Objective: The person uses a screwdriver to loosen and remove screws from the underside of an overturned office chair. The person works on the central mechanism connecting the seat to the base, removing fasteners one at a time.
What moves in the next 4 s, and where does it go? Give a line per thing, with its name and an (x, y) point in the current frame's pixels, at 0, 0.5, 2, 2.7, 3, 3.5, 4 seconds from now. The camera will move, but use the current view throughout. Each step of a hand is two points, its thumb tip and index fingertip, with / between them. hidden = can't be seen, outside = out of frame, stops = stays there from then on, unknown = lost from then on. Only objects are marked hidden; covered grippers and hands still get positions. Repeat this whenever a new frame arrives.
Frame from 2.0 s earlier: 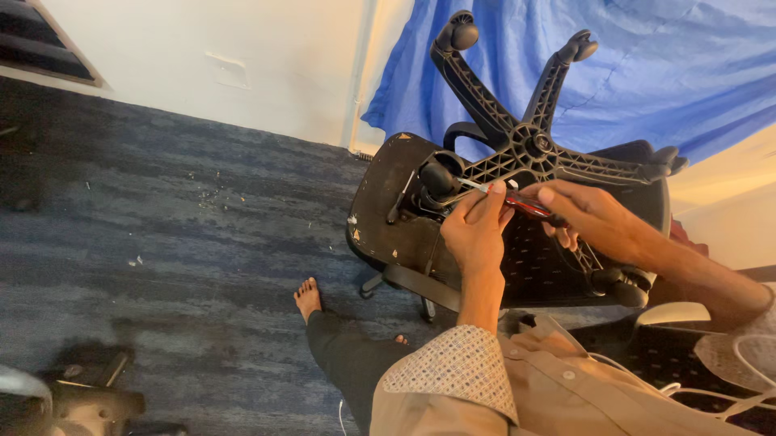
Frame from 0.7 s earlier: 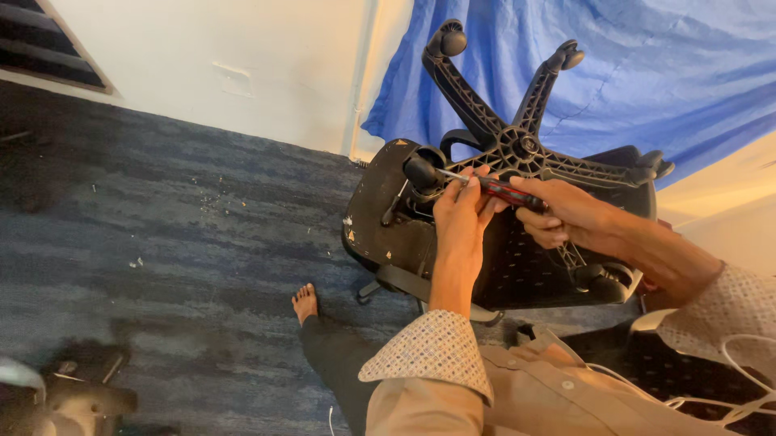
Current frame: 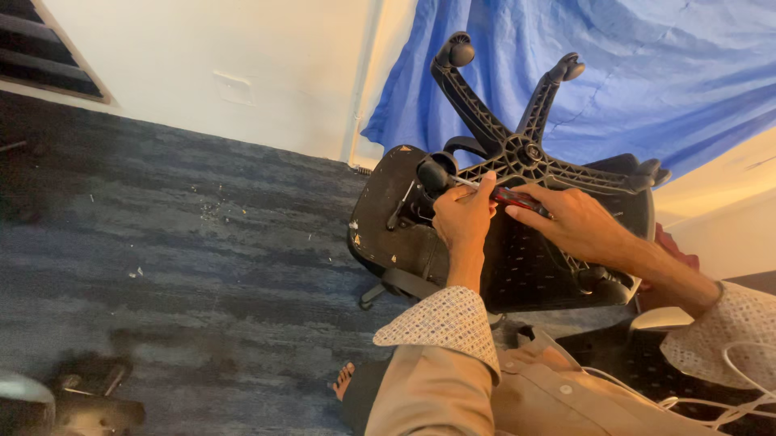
red and black screwdriver: (502, 195) (499, 191) (483, 172) (474, 172) (473, 177) (482, 166) (479, 170)
left hand: (489, 181)/(483, 195) (493, 173)/(488, 179) (461, 162)/(469, 161) (450, 159)/(457, 155) (459, 159)/(457, 166) (469, 156)/(484, 154) (468, 155)/(461, 167)
right hand: (515, 214)/(514, 195) (514, 196)/(510, 194) (504, 167)/(496, 194) (494, 167)/(474, 197) (492, 171)/(491, 171) (499, 171)/(493, 186) (484, 197)/(492, 168)

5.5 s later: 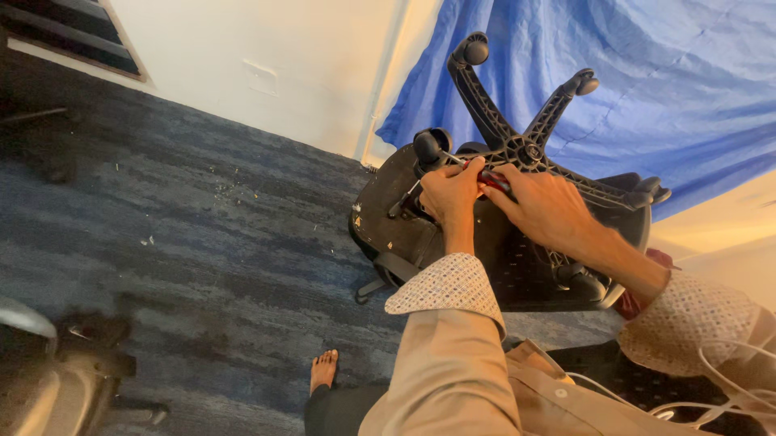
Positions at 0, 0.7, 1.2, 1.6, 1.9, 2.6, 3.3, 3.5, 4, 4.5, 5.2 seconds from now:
left hand: (479, 159)/(472, 173) (480, 160)/(470, 171) (478, 153)/(481, 156) (476, 154)/(487, 161) (476, 161)/(483, 160) (474, 159)/(484, 162) (445, 162)/(422, 128) (445, 161)/(420, 132) (438, 154)/(436, 130) (439, 145)/(431, 137) (430, 166)/(438, 148)
right hand: (491, 194)/(500, 181) (493, 199)/(503, 173) (501, 171)/(483, 195) (498, 184)/(500, 175) (514, 169)/(487, 190) (506, 174)/(493, 193) (495, 181)/(489, 199) (502, 187)/(504, 186) (530, 188)/(522, 206) (511, 186)/(507, 172) (505, 195)/(507, 162)

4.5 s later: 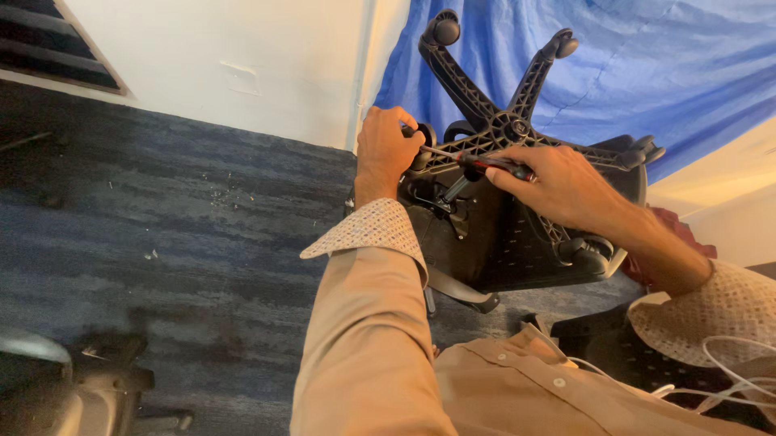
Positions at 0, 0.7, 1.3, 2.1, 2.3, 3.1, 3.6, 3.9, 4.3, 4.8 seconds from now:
left hand: (420, 137)/(411, 129) (413, 159)/(419, 140) (416, 159)/(422, 147) (416, 161)/(423, 151) (418, 162)/(426, 153) (422, 162)/(430, 152) (423, 162)/(430, 152) (424, 162)/(431, 149) (447, 168)/(444, 155) (442, 151)/(453, 148)
right hand: (495, 175)/(489, 160) (488, 186)/(488, 151) (498, 191)/(498, 157) (492, 191)/(485, 152) (490, 180)/(484, 163) (491, 163)/(484, 193) (480, 181)/(479, 159) (483, 179)/(476, 162) (481, 178)/(471, 161) (484, 161)/(490, 191)

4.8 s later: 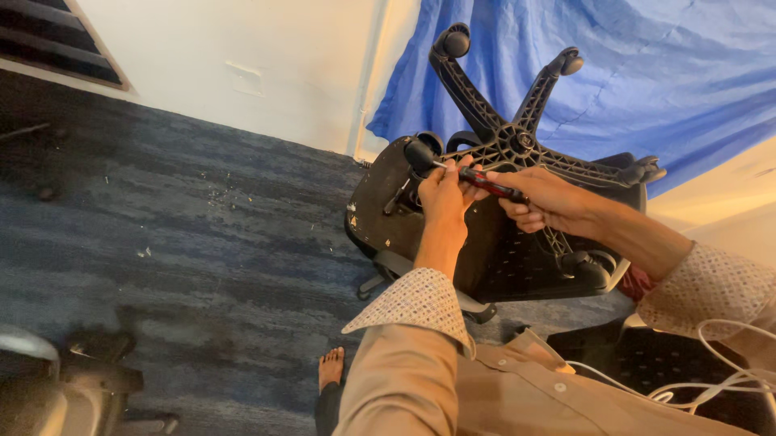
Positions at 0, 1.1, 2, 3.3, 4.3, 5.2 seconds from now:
red and black screwdriver: (480, 180) (477, 176) (477, 168) (484, 161) (488, 167) (493, 164)
left hand: (450, 159)/(461, 157) (455, 161)/(461, 164) (459, 158)/(465, 145) (489, 148)/(475, 157) (484, 147)/(478, 155) (497, 147)/(485, 168)
right hand: (492, 172)/(496, 201) (499, 192)/(499, 173) (492, 184)/(496, 175) (507, 180)/(509, 169) (506, 162)/(494, 199) (506, 188)/(508, 156)

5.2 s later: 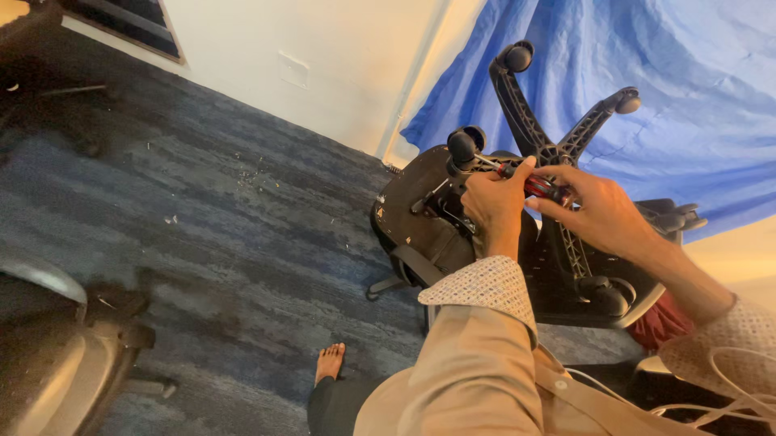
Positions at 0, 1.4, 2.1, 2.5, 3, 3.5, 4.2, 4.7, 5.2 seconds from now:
left hand: (530, 165)/(514, 184) (527, 164)/(510, 186) (525, 164)/(513, 183) (510, 169)/(511, 167) (516, 160)/(520, 161) (526, 172)/(510, 189) (521, 167)/(509, 187) (514, 171)/(513, 171) (504, 173)/(509, 163)
right hand: (538, 204)/(541, 175) (539, 197)/(541, 186) (534, 199)/(537, 186) (546, 176)/(521, 202) (539, 189)/(535, 187) (531, 217)/(536, 183) (532, 214)/(537, 179) (544, 183)/(514, 211) (544, 186)/(522, 214)

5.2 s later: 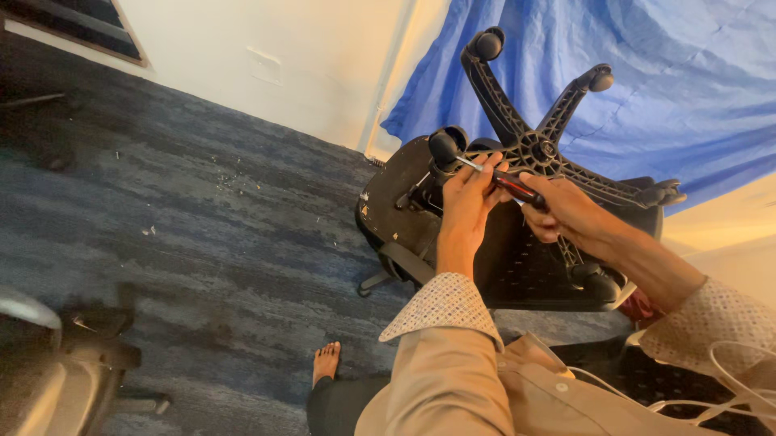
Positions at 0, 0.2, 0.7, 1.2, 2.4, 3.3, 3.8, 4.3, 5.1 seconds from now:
left hand: (485, 164)/(490, 153) (493, 163)/(491, 160) (497, 155)/(501, 149) (498, 158)/(486, 176) (498, 159)/(491, 167) (504, 156)/(489, 174) (498, 157)/(492, 164) (486, 172)/(489, 160) (487, 172)/(486, 169)
right hand: (527, 175)/(506, 205) (528, 166)/(501, 204) (521, 180)/(519, 208) (518, 193)/(517, 172) (528, 173)/(499, 202) (511, 207)/(512, 172) (526, 169)/(501, 206) (527, 185)/(510, 212) (525, 185)/(505, 205)

